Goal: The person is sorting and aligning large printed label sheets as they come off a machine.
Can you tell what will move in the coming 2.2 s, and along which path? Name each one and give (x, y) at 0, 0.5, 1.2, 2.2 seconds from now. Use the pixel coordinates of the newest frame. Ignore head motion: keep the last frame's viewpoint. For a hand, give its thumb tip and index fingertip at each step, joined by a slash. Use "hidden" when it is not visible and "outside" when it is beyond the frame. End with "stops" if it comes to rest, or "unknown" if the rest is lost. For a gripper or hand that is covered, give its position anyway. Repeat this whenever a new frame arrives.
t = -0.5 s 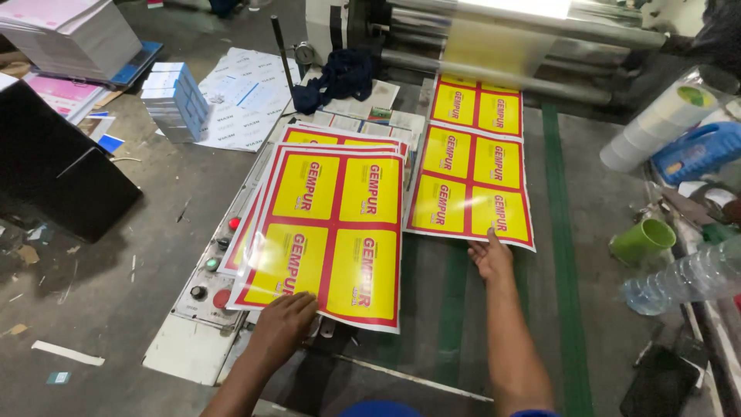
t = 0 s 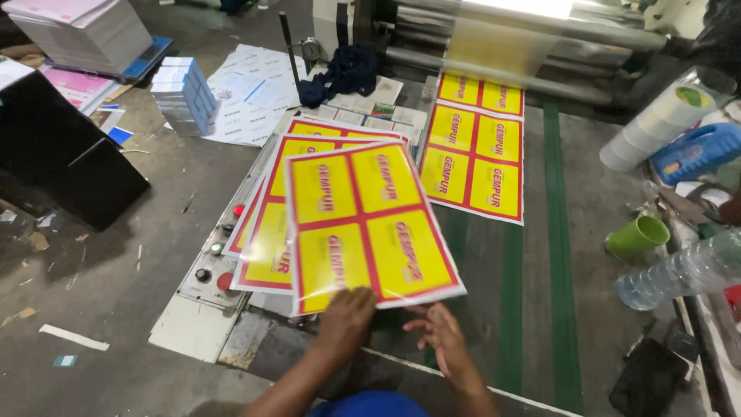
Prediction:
yellow and red GEMPUR label sheet: (362, 220) (341, 219) (341, 180) hidden
yellow and red GEMPUR label sheet: (472, 158) (467, 258) (308, 216) hidden
yellow and red GEMPUR label sheet: (480, 88) (480, 88) (466, 215) (332, 197)
yellow and red GEMPUR label sheet: hidden (477, 106) (477, 106) (463, 276)
left hand: (367, 310)/(371, 291) (355, 321)/(343, 282) (279, 303)/(287, 277) (372, 319)/(365, 283)
right hand: (430, 310)/(422, 290) (501, 338)/(499, 332) (499, 280)/(496, 275) (501, 368)/(501, 358)

